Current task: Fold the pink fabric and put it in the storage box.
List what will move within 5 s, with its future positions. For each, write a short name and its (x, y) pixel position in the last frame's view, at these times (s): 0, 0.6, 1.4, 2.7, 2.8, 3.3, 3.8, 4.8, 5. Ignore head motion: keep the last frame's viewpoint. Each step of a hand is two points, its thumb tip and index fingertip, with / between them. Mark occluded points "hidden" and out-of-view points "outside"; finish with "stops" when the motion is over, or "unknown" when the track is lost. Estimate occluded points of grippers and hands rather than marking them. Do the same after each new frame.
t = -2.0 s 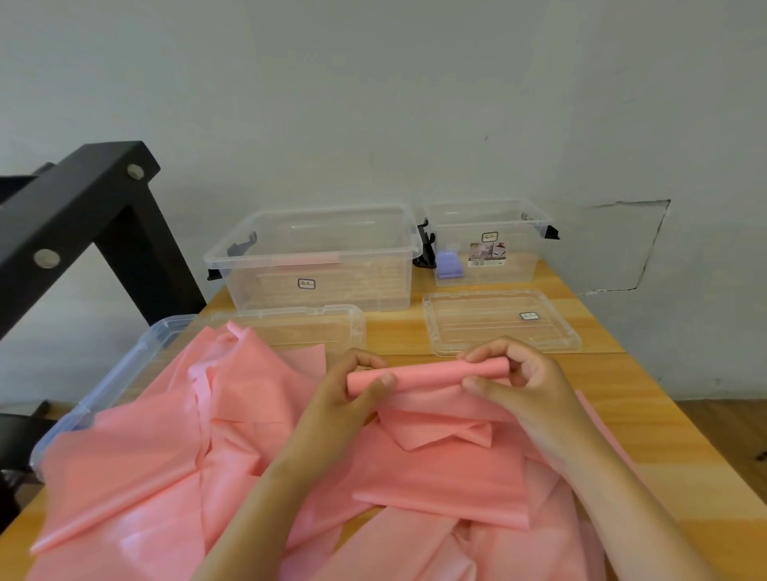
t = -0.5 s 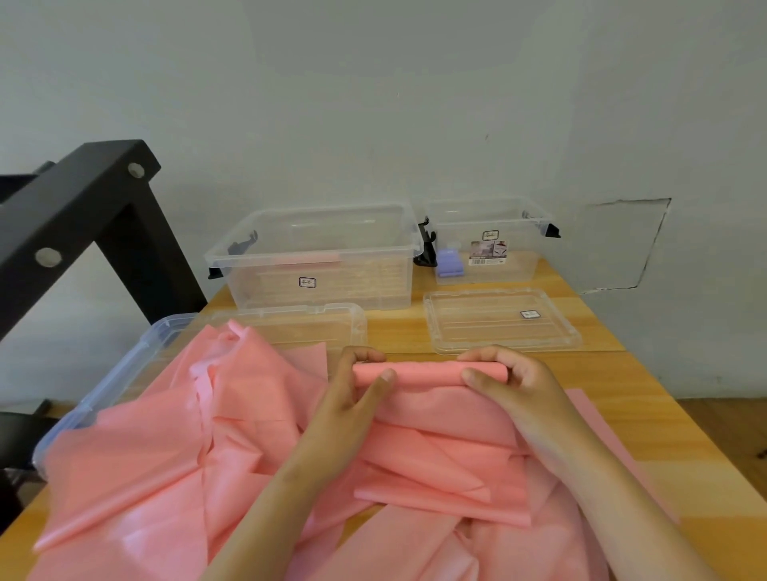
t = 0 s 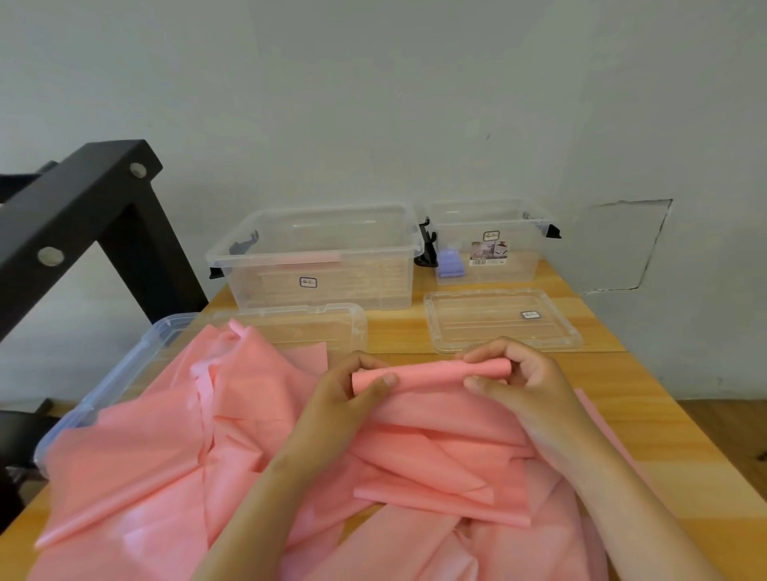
left hand: (402, 371)/(392, 378) (392, 373)/(395, 376) (403, 374)/(390, 364) (386, 367)/(380, 361) (386, 367)/(380, 368) (393, 376)/(385, 370) (388, 373)/(382, 359) (393, 373)/(391, 362) (398, 373)/(385, 362)

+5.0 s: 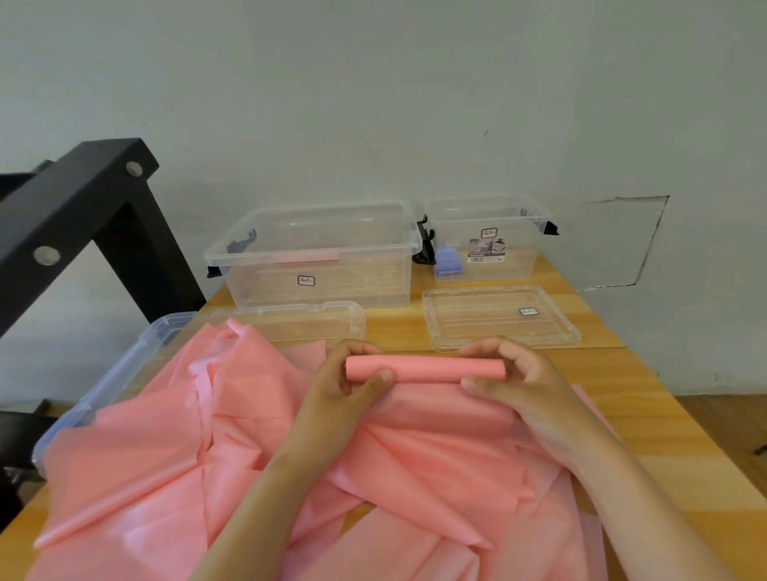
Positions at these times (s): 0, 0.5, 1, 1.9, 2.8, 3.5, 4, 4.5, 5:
right hand: (456, 387)/(460, 359) (464, 372)/(465, 357) (462, 379)/(472, 363) (457, 377)/(466, 351) (460, 372)/(461, 354) (455, 376)/(457, 358) (457, 377)/(459, 362) (458, 380)/(462, 354) (462, 368)/(461, 352)

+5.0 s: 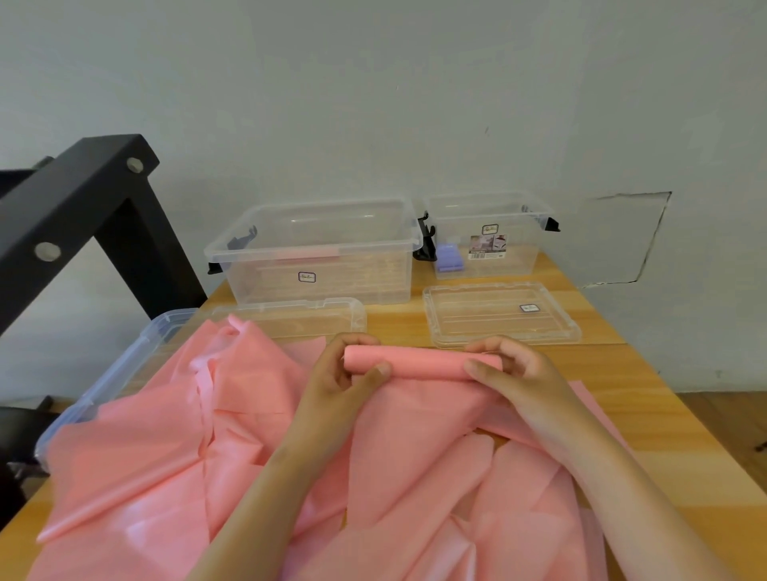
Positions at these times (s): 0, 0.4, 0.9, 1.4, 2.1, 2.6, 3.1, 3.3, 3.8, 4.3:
left hand: (387, 365)/(380, 349) (380, 359)/(374, 347) (376, 353)/(378, 356) (373, 348)/(375, 357) (372, 349)/(378, 354) (378, 355)/(382, 353) (392, 361)/(392, 346) (401, 369)/(409, 358) (396, 368)/(396, 366) (394, 371)/(390, 374)
right hand: (462, 364)/(461, 348) (459, 369)/(461, 345) (461, 366)/(460, 347) (461, 368)/(458, 346) (458, 369)/(460, 349) (465, 376)/(469, 350) (463, 369)/(466, 344) (460, 373)/(469, 344) (457, 383)/(456, 353) (461, 373)/(462, 367)

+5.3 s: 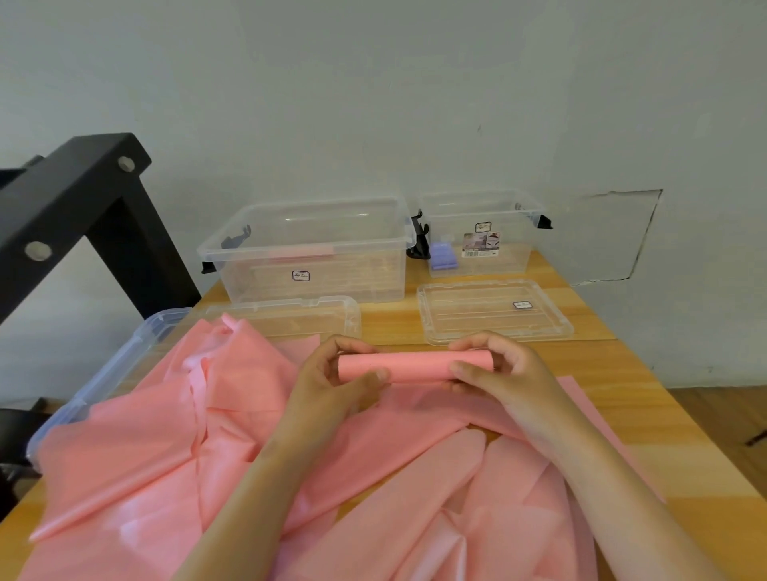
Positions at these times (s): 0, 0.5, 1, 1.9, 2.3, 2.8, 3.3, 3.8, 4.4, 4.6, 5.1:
salmon pink fabric strip: (416, 367) (423, 356) (393, 314) (316, 193) (302, 210) (306, 244) (301, 260) (297, 260) (303, 256) stops
left hand: (392, 379)/(372, 358) (381, 355)/(383, 355) (342, 312)/(349, 309) (275, 194)/(284, 199) (274, 207)/(273, 212) (285, 238)/(286, 246) (288, 264)/(281, 260) (283, 268)/(282, 266) (288, 224)/(284, 215) (289, 202)/(282, 193) (292, 224)/(287, 210)
right hand: (449, 367)/(449, 348) (455, 360)/(453, 338) (456, 314)/(464, 295) (350, 184)/(356, 182) (331, 207)/(335, 209) (328, 241)/(337, 246) (322, 256)/(333, 259) (319, 258)/(326, 254) (319, 219)/(325, 205) (312, 209)/(313, 191) (296, 214)/(296, 193)

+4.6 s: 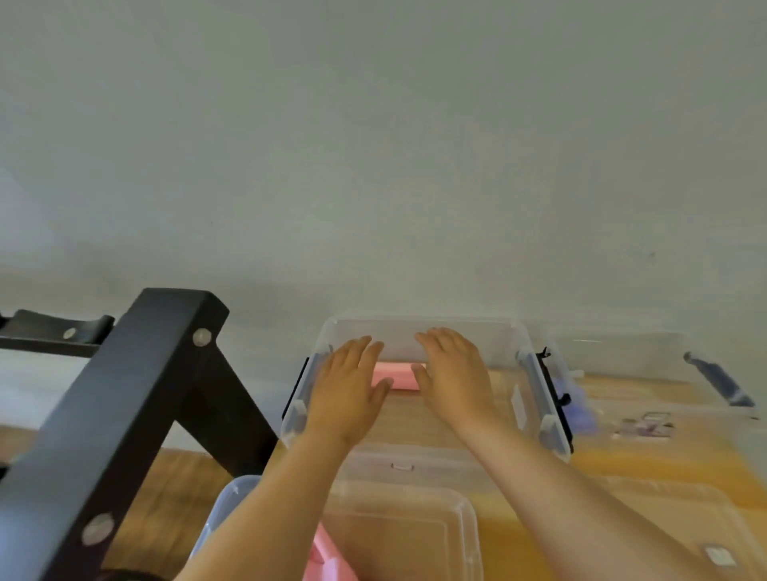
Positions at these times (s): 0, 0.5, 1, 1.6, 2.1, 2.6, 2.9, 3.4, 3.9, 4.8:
left hand: (392, 374)/(379, 343) (415, 481)/(399, 419) outside outside outside outside outside outside outside unknown
right hand: (416, 369)/(417, 338) (419, 455)/(416, 411) outside outside outside outside (761, 545)/(766, 575) outside outside unknown

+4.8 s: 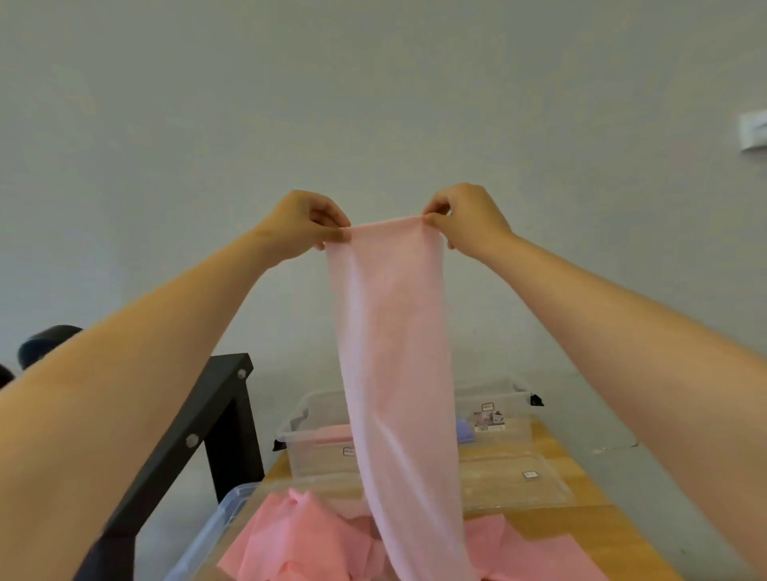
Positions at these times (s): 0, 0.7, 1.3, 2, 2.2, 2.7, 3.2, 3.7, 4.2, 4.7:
pale pink fabric strip: (401, 395) (404, 410) outside (421, 547) (423, 492) (417, 411) (421, 555) outside (424, 554) (433, 540)
left hand: (344, 238)/(344, 231) (342, 290)/(345, 290) outside/(387, 567) (366, 465)/(368, 471) (362, 380)/(363, 386) (368, 277)/(366, 259) (399, 543)/(403, 539) outside (404, 504)/(397, 497) (401, 485)/(376, 498)
right hand: (432, 216)/(422, 221) (421, 278)/(412, 277) outside/(418, 575) (416, 455)/(414, 462) (415, 372)/(413, 376) (418, 252)/(415, 254) (442, 537)/(427, 537) outside (437, 531)/(441, 522) (431, 493)/(431, 495)

